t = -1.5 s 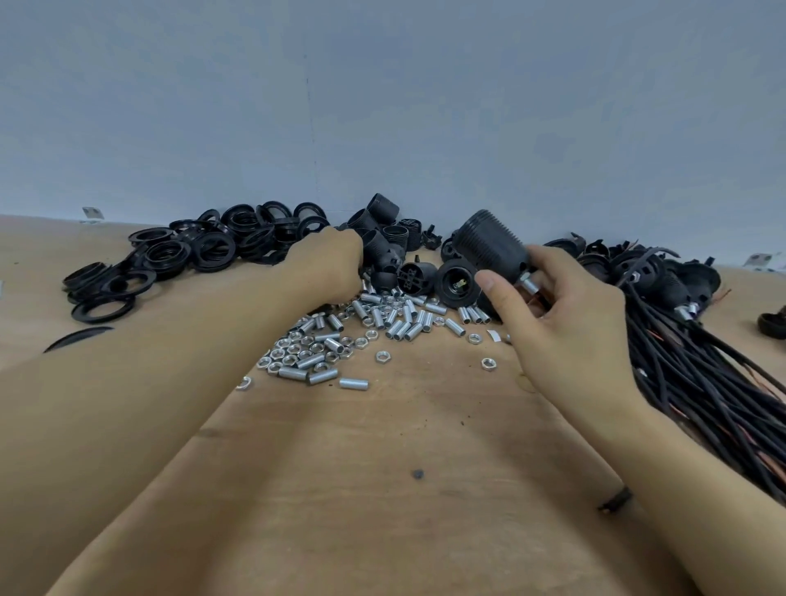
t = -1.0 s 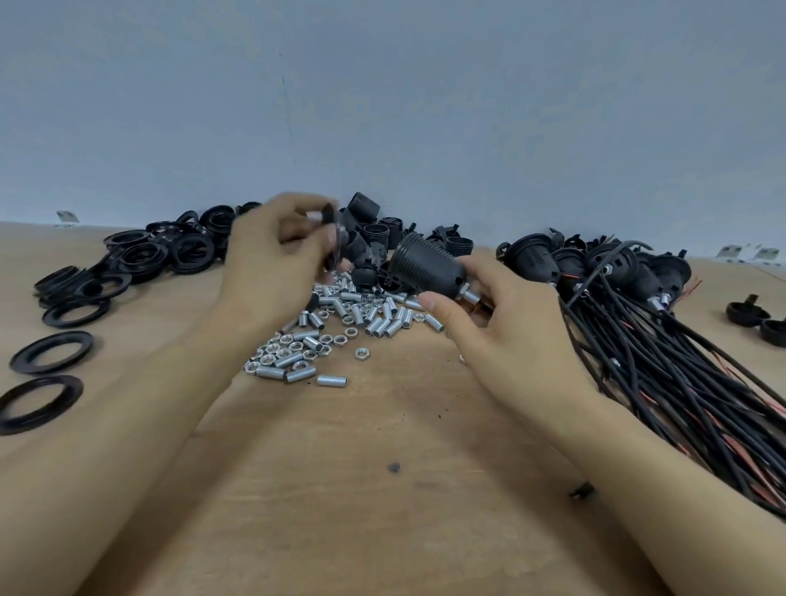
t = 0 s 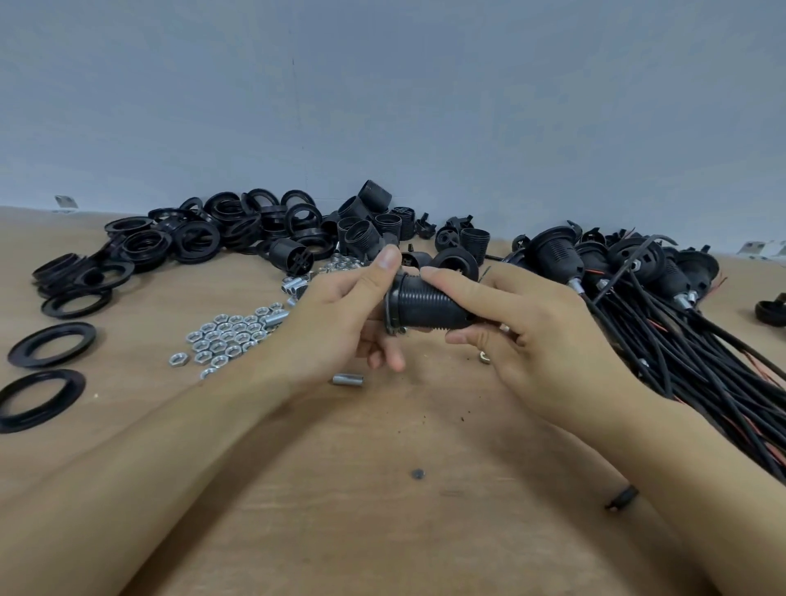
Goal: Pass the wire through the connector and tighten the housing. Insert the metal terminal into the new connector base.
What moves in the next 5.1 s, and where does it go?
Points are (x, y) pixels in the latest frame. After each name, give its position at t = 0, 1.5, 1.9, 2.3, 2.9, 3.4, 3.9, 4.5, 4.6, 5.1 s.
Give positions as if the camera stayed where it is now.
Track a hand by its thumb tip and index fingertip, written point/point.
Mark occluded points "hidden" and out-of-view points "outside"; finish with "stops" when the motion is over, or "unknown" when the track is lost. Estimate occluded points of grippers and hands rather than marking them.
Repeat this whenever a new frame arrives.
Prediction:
black lamp socket with attached cable: (430, 304) (442, 295) (442, 300) (442, 298) (546, 207) (593, 245) stops
black plastic shade ring: (394, 304) (406, 291) (407, 297) (411, 293) (519, 193) (590, 225) stops
left hand: (399, 243)/(436, 290) (319, 196)/(381, 222) (307, 189)/(385, 218) (367, 212)/(396, 247) (359, 240)/(384, 243) (370, 309)/(372, 311) (327, 314)/(346, 309) (377, 335)/(372, 332) (371, 330)/(369, 335) (365, 337)/(367, 337)
right hand: (447, 324)/(424, 259) (455, 303)/(437, 286) (460, 299)/(437, 288) (460, 298)/(438, 285) (549, 222)/(561, 200) (583, 293)/(610, 262) (471, 329)/(440, 323) (469, 317)/(469, 323) (468, 314)/(470, 315) (473, 322)/(479, 312)

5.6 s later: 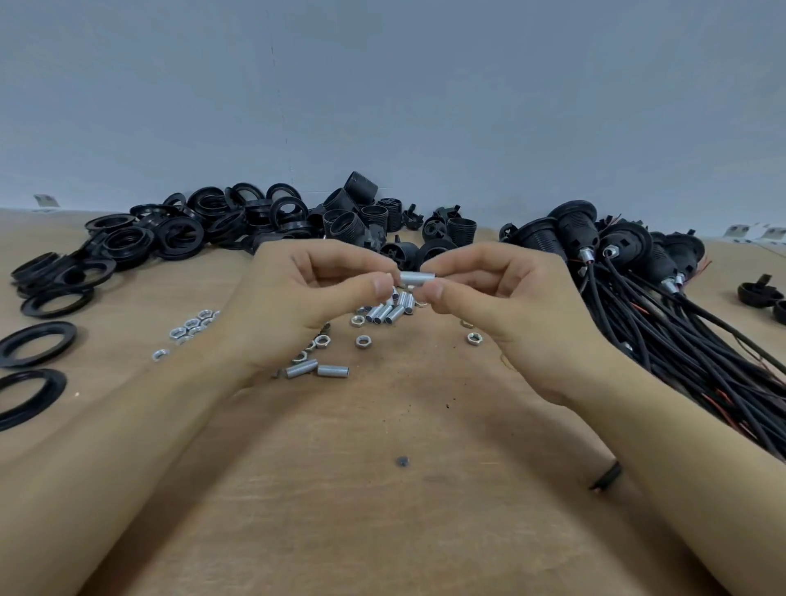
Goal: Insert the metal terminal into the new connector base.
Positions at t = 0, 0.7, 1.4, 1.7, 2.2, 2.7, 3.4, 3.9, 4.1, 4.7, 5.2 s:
threaded metal tube: (418, 279) (414, 289) (410, 294) (418, 279) (424, 278) (421, 281) (435, 285) (435, 288) (425, 281) (432, 275) (429, 284)
metal hex nut: (395, 281) (397, 286) (397, 294) (408, 276) (415, 276) (423, 281) (438, 285) (437, 288) (429, 280) (436, 276) (433, 284)
black domed socket cap: hidden hidden hidden hidden hidden hidden (294, 283) (301, 281) (346, 246) (343, 291) (341, 288)
left hand: (387, 283)/(393, 269) (387, 282)/(403, 277) (389, 315)/(402, 276) (354, 272)/(392, 238) (326, 198)/(389, 232) (300, 184)/(371, 222) (304, 286)/(286, 248) (322, 283)/(313, 272) (359, 254)/(344, 245) (373, 301)/(361, 270) (366, 291)/(364, 238)
right hand: (421, 291)/(424, 274) (427, 297)/(416, 284) (420, 294)/(423, 298) (433, 274)/(428, 290) (435, 274)/(430, 290) (436, 275)/(428, 287) (446, 282)/(444, 295) (444, 285)/(446, 297) (437, 279)/(434, 283) (443, 278)/(442, 278) (437, 286)/(438, 289)

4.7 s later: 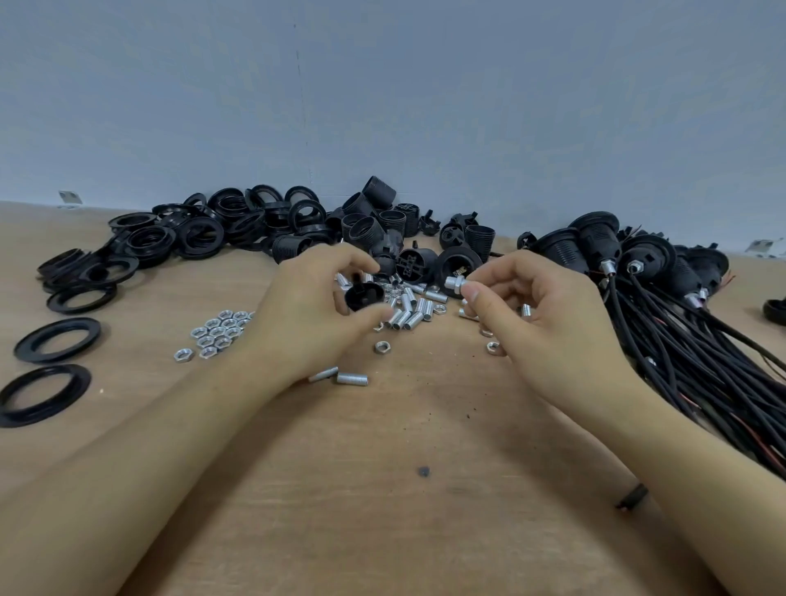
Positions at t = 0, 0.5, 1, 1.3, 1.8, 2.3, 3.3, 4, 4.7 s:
black domed socket cap: (364, 296) (360, 293) (357, 290) (359, 293) (368, 271) (419, 287) (428, 289) stops
left hand: (393, 307)/(382, 276) (385, 296)/(384, 243) (384, 294)/(372, 269) (396, 285)/(396, 267) (384, 280)/(384, 260) (404, 270)/(427, 261) (415, 279)/(431, 262) (419, 278)/(435, 265) (418, 278)/(436, 265)
right hand: (467, 287)/(466, 287) (460, 294)/(461, 297) (457, 298)/(459, 303) (463, 288)/(463, 289) (462, 290)/(463, 291) (458, 294)/(456, 288) (461, 275)/(459, 309) (461, 272)/(468, 340) (465, 264)/(462, 324)

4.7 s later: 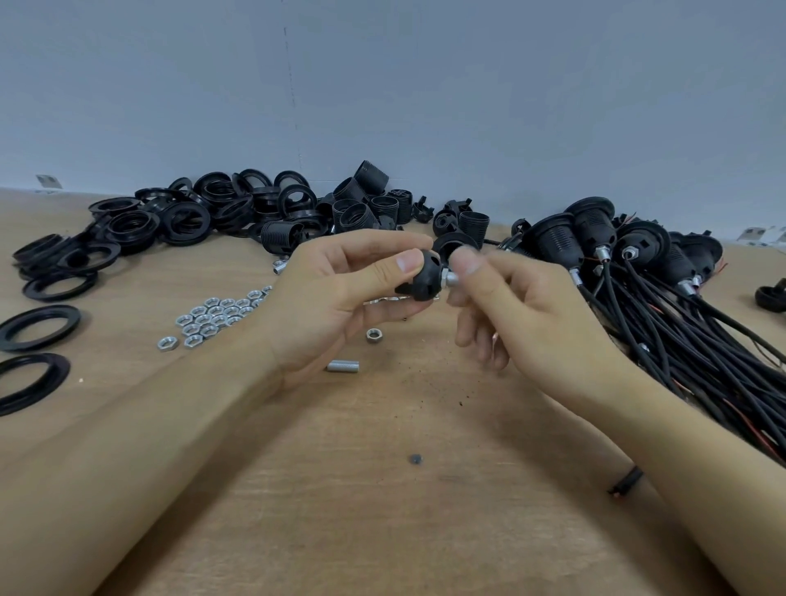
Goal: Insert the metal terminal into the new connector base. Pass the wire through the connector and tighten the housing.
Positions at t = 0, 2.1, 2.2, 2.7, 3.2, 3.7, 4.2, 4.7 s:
threaded metal tube: (451, 279) (429, 286) (429, 285) (430, 277) (431, 269) (433, 261) hidden hidden
metal hex nut: (445, 278) (425, 286) (425, 285) (425, 277) (425, 270) (425, 263) hidden hidden
black domed socket cap: (424, 275) (410, 287) (409, 287) (411, 287) (410, 290) (409, 272) (407, 268) (374, 235)
black cable with red and black leads: hidden hidden hidden (744, 338) (749, 245) (754, 140) (573, 201) (523, 247)
left hand: (410, 262)/(429, 250) (415, 282)/(416, 259) (415, 279)/(413, 258) (416, 281)/(416, 257) (415, 282)/(415, 260) (401, 258)/(413, 256) (400, 235)/(427, 244) (362, 222)/(376, 224)
right hand: (459, 247)/(455, 310) (678, 288)/(708, 310) (685, 272)/(712, 295) (699, 167)/(719, 208) (637, 203)/(625, 195) (750, 155)/(723, 158) (537, 214)/(535, 219) (515, 239)/(524, 298)

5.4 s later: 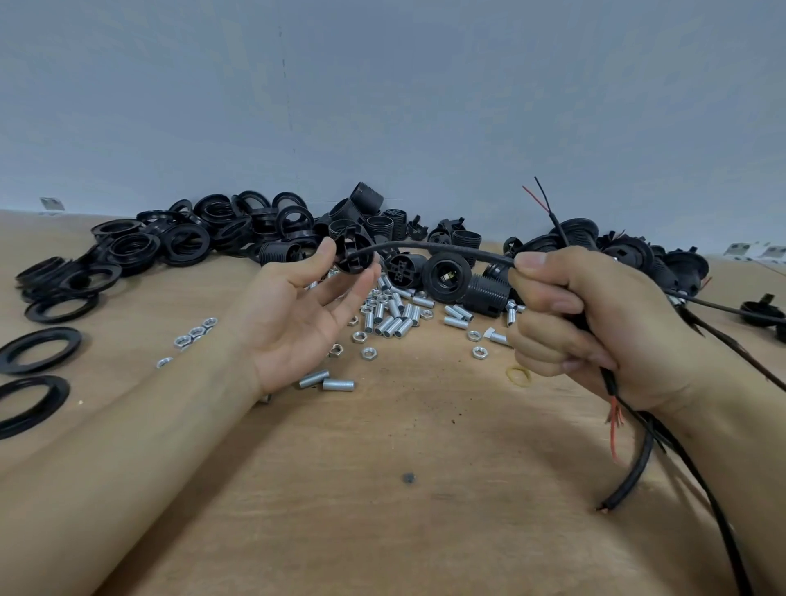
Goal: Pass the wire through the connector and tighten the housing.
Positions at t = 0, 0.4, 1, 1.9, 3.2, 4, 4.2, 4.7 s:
threaded metal tube: hidden hidden hidden hidden hidden hidden (427, 290) (582, 279)
metal hex nut: hidden hidden hidden hidden hidden hidden (432, 290) (584, 276)
black domed socket cap: (354, 252) (353, 254) (347, 256) (331, 243) (365, 254) (382, 238) (452, 283) (589, 257)
black cable with red and black leads: (516, 263) (520, 258) (517, 257) (483, 312) (488, 316) (454, 221) (442, 286) (546, 379)
left hand: (346, 248)/(351, 261) (346, 252)/(348, 266) (339, 245)/(349, 256) (321, 224)/(333, 237) (350, 243)/(353, 239) (362, 246)/(376, 246) (417, 295)/(427, 285) (417, 339)/(438, 321)
right hand: (517, 263)/(575, 304) (521, 258)/(579, 299) (514, 258)/(574, 299) (479, 313)/(546, 337) (486, 311)/(552, 335) (488, 265)/(444, 254) (434, 294)/(400, 290) (588, 210)/(568, 234)

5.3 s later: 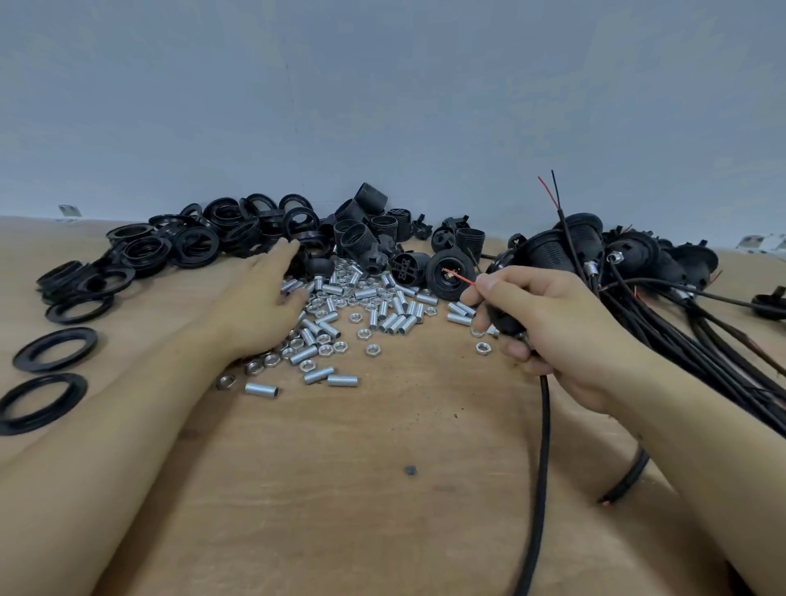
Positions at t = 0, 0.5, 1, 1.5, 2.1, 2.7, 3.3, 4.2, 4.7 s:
threaded metal tube: (554, 315) (530, 348) hidden hidden hidden hidden hidden hidden hidden
metal hex nut: (551, 311) (525, 344) hidden hidden hidden hidden hidden hidden hidden
black domed socket cap: (507, 317) (507, 325) (525, 294) (525, 296) (503, 316) (507, 326) (502, 321) stops
black cable with red and black leads: (545, 430) (559, 429) (558, 444) (566, 443) (569, 459) (587, 466) (583, 470) (574, 464) (573, 462)
black threaded socket body: (292, 261) (281, 269) (395, 288) (400, 299) (395, 314) (396, 318) (396, 320) (401, 328) (406, 338)
left hand: (304, 291)/(293, 240) (304, 279)/(285, 236) (420, 311)/(411, 246) (430, 327)/(429, 256) (425, 335)/(428, 300) (424, 335)/(430, 303) (426, 339)/(432, 303) (428, 348)/(439, 312) (424, 357)/(443, 319)
right hand: (477, 276)/(463, 304) (472, 290)/(463, 296) (457, 283)/(454, 283) (459, 278)/(454, 284) (433, 311)/(430, 318) (436, 326)/(435, 336) (435, 318)/(435, 328) (434, 313)/(437, 327) (434, 322)/(443, 337)

